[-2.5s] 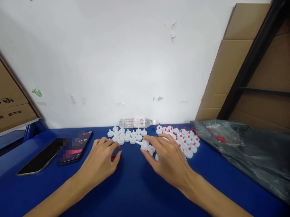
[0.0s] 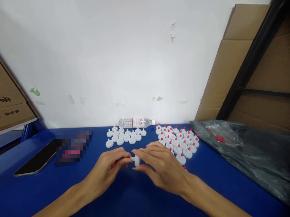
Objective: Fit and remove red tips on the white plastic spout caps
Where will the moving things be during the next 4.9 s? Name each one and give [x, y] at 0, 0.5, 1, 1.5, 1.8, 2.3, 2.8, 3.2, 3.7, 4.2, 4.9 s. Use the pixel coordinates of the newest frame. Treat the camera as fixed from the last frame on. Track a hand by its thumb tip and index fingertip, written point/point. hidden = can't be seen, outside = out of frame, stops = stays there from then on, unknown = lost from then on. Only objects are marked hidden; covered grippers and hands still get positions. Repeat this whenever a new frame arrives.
white spout cap: [136, 160] [132, 153] [141, 172] [141, 172] [148, 155] [146, 150] stops
white spout cap: [132, 140] [132, 140] [132, 140] [132, 140] [132, 140] [134, 156] [137, 164] [139, 162] [139, 163] stops
small red tip: [130, 159] [125, 152] [146, 145] stops
left hand: [128, 157]/[130, 165] [126, 153]/[129, 153] [128, 158]/[136, 157] [124, 157]/[136, 142] [127, 155]/[140, 142] [130, 156]/[136, 147] [131, 160]/[132, 161] [118, 159]/[119, 163] [119, 159]/[115, 168] [119, 156]/[119, 163] [128, 166]/[138, 164]
right hand: [136, 167]/[132, 153] [140, 152]/[135, 144] [142, 156]/[144, 163] [138, 169]/[149, 176] [142, 163]/[149, 167] [140, 163]/[141, 162] [132, 173]/[136, 161] [136, 168]/[138, 159] [136, 169]/[138, 160] [136, 169]/[137, 160] [139, 169]/[136, 161]

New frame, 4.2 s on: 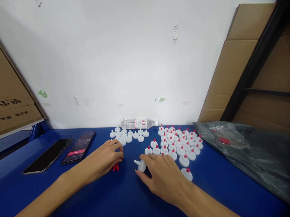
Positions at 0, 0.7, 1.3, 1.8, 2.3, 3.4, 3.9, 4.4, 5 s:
white spout cap: [141, 165] [141, 166] [141, 170] [139, 171] [138, 170] hidden hidden [142, 153] [142, 153]
white spout cap: [112, 144] [112, 144] [112, 144] [112, 144] [112, 144] [128, 145] [143, 161] [141, 165] [141, 159]
small red tip: hidden [136, 164] [135, 166] hidden hidden hidden hidden [143, 149] [143, 149]
left hand: [122, 156]/[122, 163] [131, 166]/[140, 165] [133, 166]/[131, 175] [132, 166]/[131, 177] [132, 166]/[132, 173] [124, 147]/[126, 146] [124, 153]/[129, 156] [121, 156]/[120, 161] [132, 148]/[134, 151]
right hand: [139, 170]/[139, 161] [141, 170]/[138, 161] [138, 173]/[141, 174] [136, 174]/[138, 172] [135, 174]/[138, 172] [139, 166]/[134, 153] [137, 166]/[137, 158] [133, 171]/[136, 161] [139, 166]/[135, 150]

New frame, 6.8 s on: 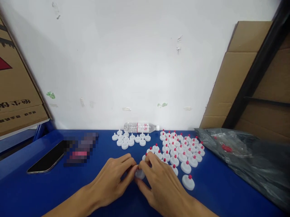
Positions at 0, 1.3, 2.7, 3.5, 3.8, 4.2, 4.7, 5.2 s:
white spout cap: [125, 145] [125, 149] [139, 167] [141, 163] [140, 166] [141, 165] [141, 168] [141, 169]
small red tip: hidden hidden hidden [130, 159] [133, 163] stops
left hand: [135, 166]/[135, 176] [124, 146]/[126, 145] [121, 156]/[111, 165] [131, 160]/[130, 160] [133, 165]/[131, 165] [133, 164]/[132, 163] [131, 166]/[133, 174] [131, 167]/[131, 175]
right hand: [141, 177]/[140, 174] [142, 174]/[142, 163] [138, 174]/[138, 160] [143, 169]/[139, 153] [141, 172]/[137, 156] [142, 170]/[136, 155] [146, 171]/[132, 158] [146, 172]/[134, 160]

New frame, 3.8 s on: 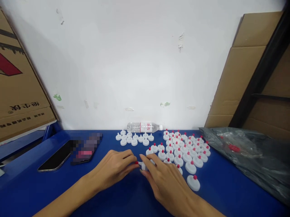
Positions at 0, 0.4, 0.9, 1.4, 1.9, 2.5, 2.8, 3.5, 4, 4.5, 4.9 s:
white spout cap: [143, 165] [144, 164] [144, 167] [144, 168] [145, 168] [145, 176] [152, 167] [154, 168] stops
white spout cap: [119, 137] [119, 137] [119, 137] [119, 137] [119, 137] [119, 137] [116, 143] [142, 165] [145, 167] [144, 168] [144, 169]
small red tip: [136, 163] [137, 162] [138, 162] [139, 163] [140, 163] [145, 170] hidden hidden hidden hidden hidden
small red tip: hidden hidden hidden hidden hidden hidden hidden hidden [123, 159] [124, 159] [129, 160]
left hand: [137, 164]/[134, 164] [136, 164]/[136, 163] [134, 165]/[136, 173] [134, 167]/[135, 174] [134, 158]/[135, 162] [118, 140]/[121, 131] [117, 139]/[120, 138] [139, 159]/[136, 161] [128, 152]/[126, 155] [127, 161]/[124, 161] [129, 156]/[126, 158]
right hand: [145, 171]/[140, 155] [146, 170]/[139, 154] [150, 170]/[136, 157] [149, 172]/[137, 160] [145, 173]/[137, 157] [146, 174]/[143, 174] [157, 167]/[145, 163] [138, 175]/[141, 160] [142, 172]/[143, 164] [142, 173]/[143, 165] [142, 174]/[143, 167]

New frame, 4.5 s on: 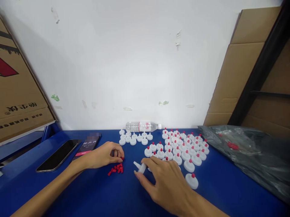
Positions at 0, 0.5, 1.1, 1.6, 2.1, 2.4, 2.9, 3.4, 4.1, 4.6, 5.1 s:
white spout cap: [141, 168] [142, 168] [142, 168] [142, 165] [140, 170] [140, 169] [137, 172] [144, 162] stops
white spout cap: [122, 142] [122, 142] [122, 142] [122, 142] [122, 142] [122, 142] [122, 142] [121, 141] [142, 169] stops
small red tip: [122, 159] [126, 159] [133, 161] [135, 162] [136, 163] [136, 165] [136, 167] [144, 159] stops
left hand: [125, 161]/[123, 161] [127, 155]/[124, 158] [135, 156]/[134, 160] [136, 158]/[136, 163] [138, 165]/[131, 178] [137, 164]/[131, 177] [132, 152]/[130, 162] [119, 142]/[122, 137] [139, 164]/[136, 167] [125, 155]/[122, 161] [123, 155]/[120, 159]
right hand: [139, 172]/[140, 165] [139, 173]/[141, 166] [140, 174]/[141, 166] [141, 171]/[140, 161] [139, 177]/[137, 166] [139, 176]/[137, 165] [143, 170]/[139, 167] [144, 180]/[140, 162] [138, 174]/[144, 171] [140, 172]/[147, 174] [140, 172]/[147, 174]

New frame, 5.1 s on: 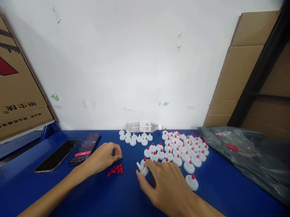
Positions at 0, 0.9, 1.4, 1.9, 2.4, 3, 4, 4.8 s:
white spout cap: [144, 171] [143, 171] [144, 165] [144, 171] [142, 178] [138, 160] [135, 162] [135, 162]
small red tip: hidden [136, 161] [136, 162] [136, 169] hidden hidden [135, 157] [135, 157]
left hand: [123, 156]/[120, 160] [139, 160]/[138, 164] [140, 164]/[140, 160] [141, 170]/[137, 170] [138, 175]/[135, 177] [135, 155]/[135, 159] [124, 144]/[127, 136] [123, 144]/[126, 140]
right hand: [140, 173]/[147, 175] [140, 175]/[145, 173] [144, 170]/[147, 164] [143, 174]/[145, 171] [148, 175]/[144, 174] [147, 166]/[143, 153] [139, 174]/[136, 173] [139, 175]/[139, 179]

